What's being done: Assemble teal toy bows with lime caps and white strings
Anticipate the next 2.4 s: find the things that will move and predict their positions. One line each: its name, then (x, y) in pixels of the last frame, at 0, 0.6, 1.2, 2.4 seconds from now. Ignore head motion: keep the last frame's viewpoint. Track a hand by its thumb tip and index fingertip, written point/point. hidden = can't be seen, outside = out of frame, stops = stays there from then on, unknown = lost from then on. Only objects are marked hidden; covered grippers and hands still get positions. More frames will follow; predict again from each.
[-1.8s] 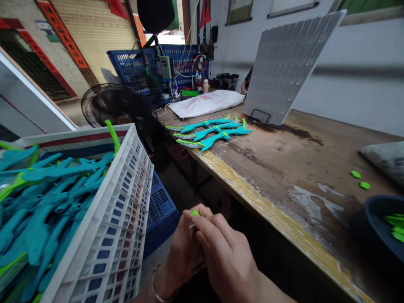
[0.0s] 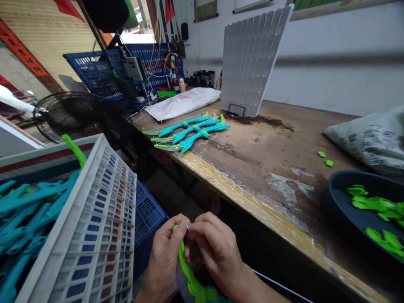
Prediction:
teal toy bow with lime tips: (205, 295) outside outside outside
white string: (189, 228) (195, 232) (199, 248) (220, 249)
left hand: (187, 221)/(190, 235) (192, 229)/(191, 240) (195, 234)/(196, 240) (209, 236)/(202, 250)
right hand: (196, 232)/(189, 235) (195, 229)/(198, 234) (203, 235)/(201, 242) (237, 253)/(235, 254)

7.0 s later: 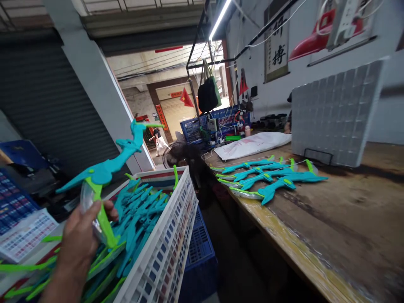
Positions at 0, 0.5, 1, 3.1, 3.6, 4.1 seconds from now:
teal toy bow with lime tips: (117, 162) (268, 182) outside outside outside outside
left hand: (107, 202)/(104, 199) (222, 234)/(229, 230) outside unknown

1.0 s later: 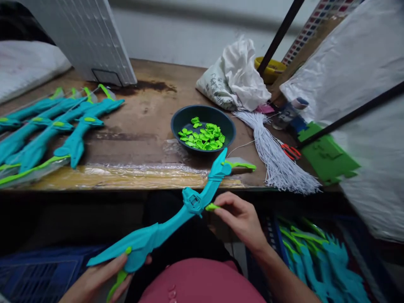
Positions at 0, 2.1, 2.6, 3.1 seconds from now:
teal toy bow with lime tips: (193, 203) (188, 196) (190, 197) (192, 196)
lime plastic cap: (211, 207) (195, 190) stops
right hand: (215, 208)/(215, 208) (194, 196)/(191, 189) (192, 197)/(191, 184) (194, 201)/(193, 187)

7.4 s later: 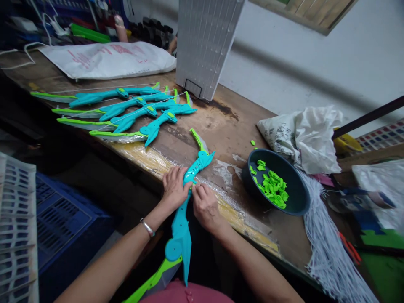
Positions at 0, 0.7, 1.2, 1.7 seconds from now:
teal toy bow with lime tips: (187, 183) (189, 186) (186, 190) (175, 205)
lime plastic cap: (191, 186) (192, 184) (188, 188) (170, 203)
left hand: (189, 181)/(185, 169) (186, 199)/(172, 185) (191, 206)/(181, 206) (185, 228)/(181, 228)
right hand: (194, 194)/(191, 188) (264, 178)/(259, 172) (301, 205)/(302, 212) (291, 221)/(289, 229)

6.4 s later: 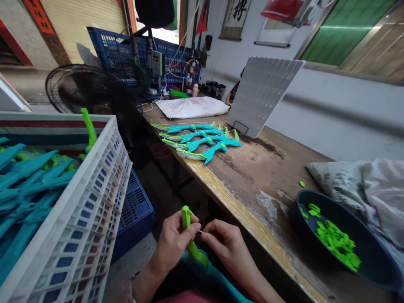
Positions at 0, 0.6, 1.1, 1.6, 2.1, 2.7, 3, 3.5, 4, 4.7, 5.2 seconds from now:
teal toy bow with lime tips: (224, 288) (170, 259) (178, 245) (185, 234) (234, 286) (236, 283) (238, 281) (240, 280) (243, 280) (240, 284) (242, 292)
white string: (201, 231) (190, 247) (183, 252) (183, 240) (194, 226) (204, 214) (203, 213) (204, 214) (206, 214) (208, 219) (207, 220)
left hand: (198, 223)/(194, 223) (204, 252)/(184, 265) unknown
right hand: (201, 233)/(203, 239) (201, 239)/(197, 251) (193, 251)/(187, 256) (193, 247)/(186, 243) (207, 220)/(203, 220) (213, 216)/(212, 218) (206, 213)/(207, 216) (210, 213)/(209, 218) (210, 213)/(212, 218) (213, 219)/(214, 222) (211, 223)/(211, 224)

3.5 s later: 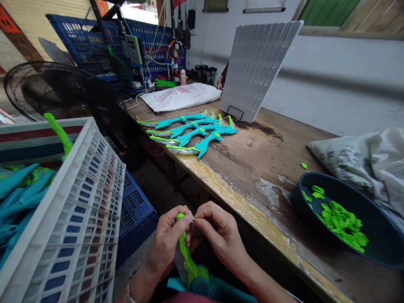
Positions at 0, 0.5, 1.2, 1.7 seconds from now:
teal toy bow with lime tips: (235, 294) (238, 293) (236, 299) outside
right hand: (197, 219)/(197, 224) (199, 218)/(201, 224) (203, 224)/(202, 230) (200, 229)/(200, 232)

